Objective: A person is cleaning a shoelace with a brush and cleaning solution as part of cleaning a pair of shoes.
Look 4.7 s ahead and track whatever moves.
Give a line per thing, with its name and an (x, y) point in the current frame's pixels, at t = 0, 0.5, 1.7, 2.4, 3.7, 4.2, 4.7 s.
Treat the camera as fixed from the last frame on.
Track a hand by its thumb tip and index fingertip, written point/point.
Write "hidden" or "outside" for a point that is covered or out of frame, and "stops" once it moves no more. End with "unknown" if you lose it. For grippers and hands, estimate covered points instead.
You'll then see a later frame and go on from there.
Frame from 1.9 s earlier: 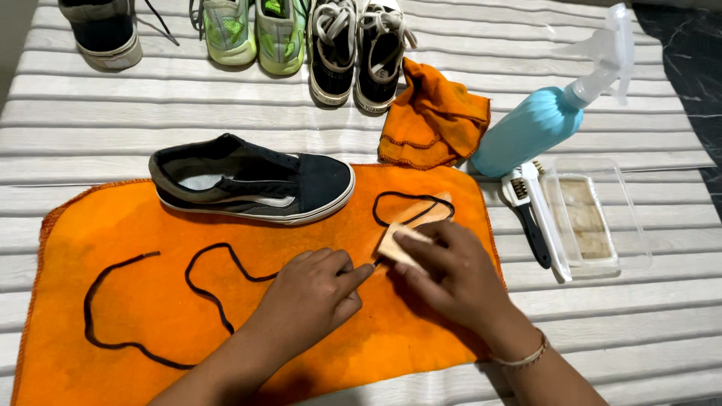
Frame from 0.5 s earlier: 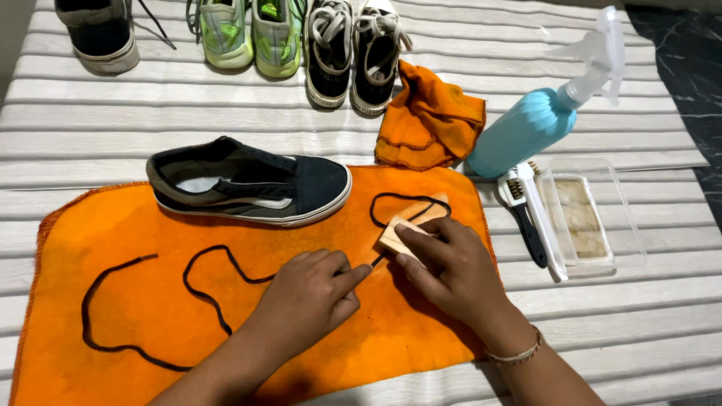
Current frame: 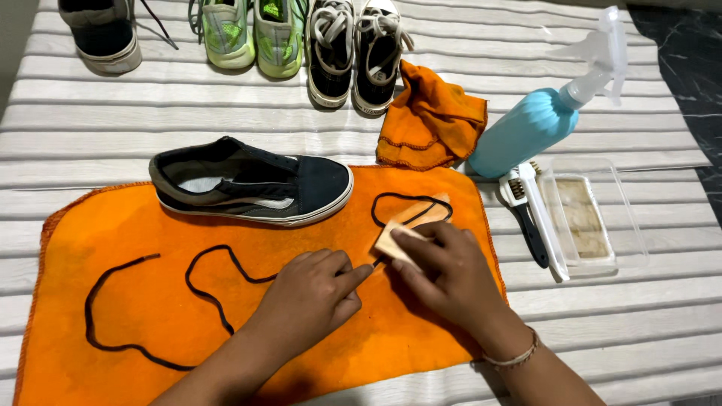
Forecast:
wooden scrub brush: (402, 245) (393, 256) (401, 240) (396, 251) (400, 241) (392, 255) (394, 251)
right hand: (398, 265)/(395, 235) (390, 278)/(384, 248) (401, 260)/(399, 234) (401, 273)/(395, 238) (403, 260)/(399, 234) (391, 277)/(383, 247) (396, 274)/(391, 242)

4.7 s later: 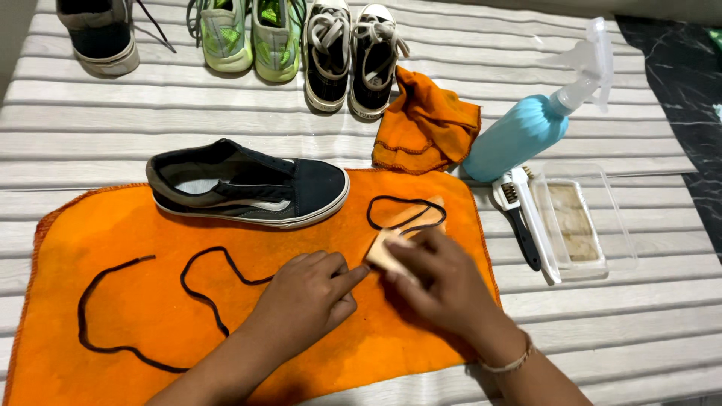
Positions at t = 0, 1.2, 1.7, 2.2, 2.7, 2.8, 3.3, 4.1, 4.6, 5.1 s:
wooden scrub brush: (390, 254) (386, 262) (390, 258) (407, 240) (405, 237) (408, 234) (407, 227) (401, 231) (385, 262) (419, 222)
left hand: (351, 300)/(366, 271) (349, 297)/(358, 278) (350, 297)/(363, 272) (350, 297)/(364, 272) (350, 297)/(365, 271) (349, 297)/(365, 270) (344, 293)/(363, 270) (353, 284)/(345, 283) stops
right hand: (392, 277)/(387, 244) (388, 282)/(380, 250) (391, 280)/(383, 248) (406, 256)/(403, 227) (409, 256)/(405, 227) (411, 256)/(408, 225) (408, 245)/(408, 219) (401, 251)/(402, 224) (393, 286)/(383, 256) (414, 243)/(417, 217)

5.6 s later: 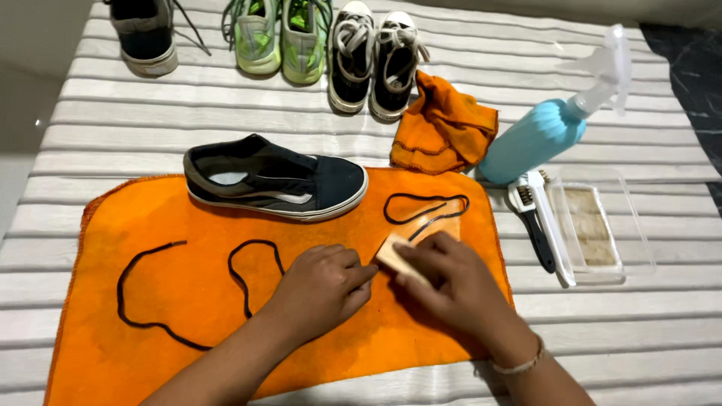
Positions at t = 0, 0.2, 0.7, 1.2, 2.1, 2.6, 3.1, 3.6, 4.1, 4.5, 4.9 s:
wooden scrub brush: (400, 256) (421, 231) (417, 236) (403, 260) (412, 256) (428, 230) (407, 259) (411, 245) (405, 262) (405, 257) (429, 235)
left hand: (366, 281)/(364, 280) (369, 279)/(371, 275) (368, 279)/(374, 271) (366, 281)/(374, 273) (368, 281)/(373, 275) (369, 279)/(373, 274) (367, 280)/(375, 273) (368, 280)/(376, 274) (366, 281)/(372, 273) (371, 280)/(371, 277) (370, 279)/(377, 270)
right hand: (402, 278)/(394, 247) (419, 251)/(425, 219) (413, 257)/(418, 227) (400, 286)/(399, 251) (407, 276)/(409, 244) (419, 249)/(428, 219) (402, 282)/(403, 245) (405, 263)/(409, 232) (399, 285)/(398, 249) (399, 279)/(399, 248) (422, 254)/(428, 229)

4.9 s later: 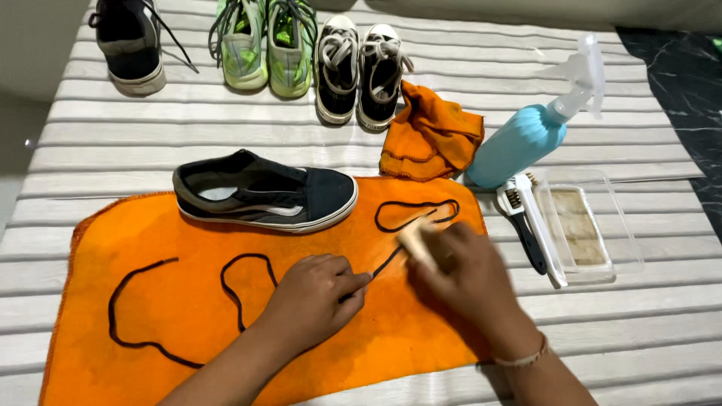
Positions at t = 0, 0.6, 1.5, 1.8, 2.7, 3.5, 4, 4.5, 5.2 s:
wooden scrub brush: (420, 242) (397, 271) (395, 266) (401, 265) (416, 243) (408, 254) (405, 259) (412, 247) (426, 237)
right hand: (413, 262)/(419, 236) (390, 293)/(387, 258) (391, 293)/(392, 256) (400, 276)/(406, 248) (409, 263)/(417, 237) (398, 274)/(405, 242) (398, 277)/(405, 251) (400, 265)/(409, 237) (414, 252)/(424, 221)

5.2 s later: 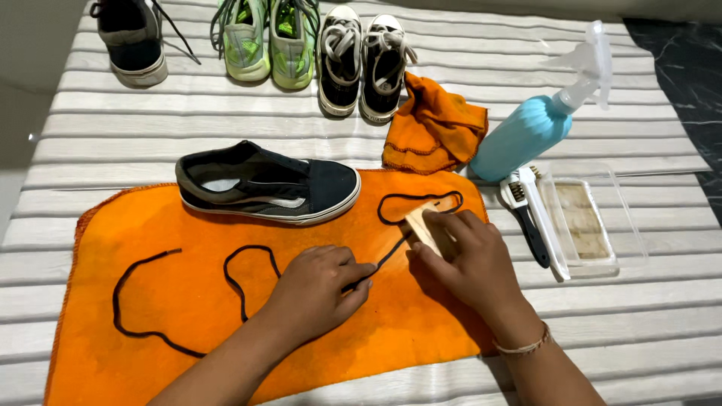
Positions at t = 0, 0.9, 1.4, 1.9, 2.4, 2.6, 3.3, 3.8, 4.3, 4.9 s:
wooden scrub brush: (429, 230) (404, 252) (426, 232) (397, 265) (410, 249) (404, 253) (415, 238) (406, 261) (419, 233) (403, 254)
loose black shoelace: (275, 267) (275, 268) (277, 269) (276, 268) (280, 266) (286, 265) (295, 254) stops
left hand: (368, 282)/(375, 270) (366, 283)/(376, 270) (366, 284)/(375, 270) (367, 286)/(369, 276) (362, 284)/(381, 267) (372, 280)/(367, 279) (369, 287)/(375, 284) stops
right hand: (417, 245)/(427, 215) (394, 272)/(399, 239) (416, 249)/(426, 219) (389, 290)/(389, 253) (398, 270)/(403, 230) (396, 275)/(397, 233) (413, 257)/(414, 222) (408, 284)/(404, 249) (415, 252)/(417, 217) (400, 276)/(396, 240)

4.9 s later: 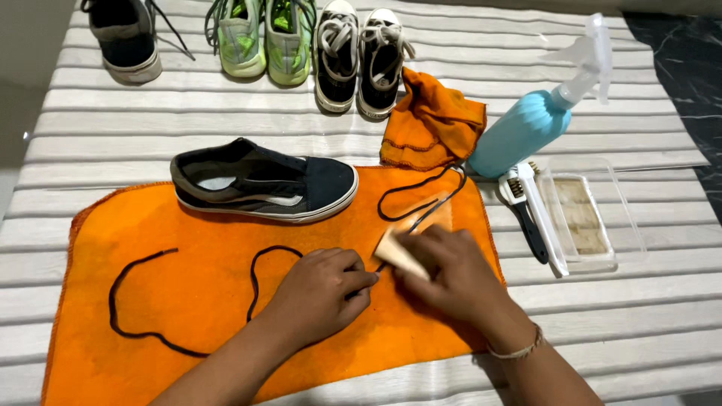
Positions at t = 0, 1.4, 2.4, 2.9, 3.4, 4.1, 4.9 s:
wooden scrub brush: (402, 253) (422, 231) (426, 229) (403, 254) (413, 242) (401, 257) (413, 240)
right hand: (399, 274)/(395, 238) (417, 246)/(422, 211) (414, 248)/(417, 216) (395, 271)/(394, 238) (408, 256)/(408, 221) (397, 280)/(395, 242) (408, 261)/(409, 224)

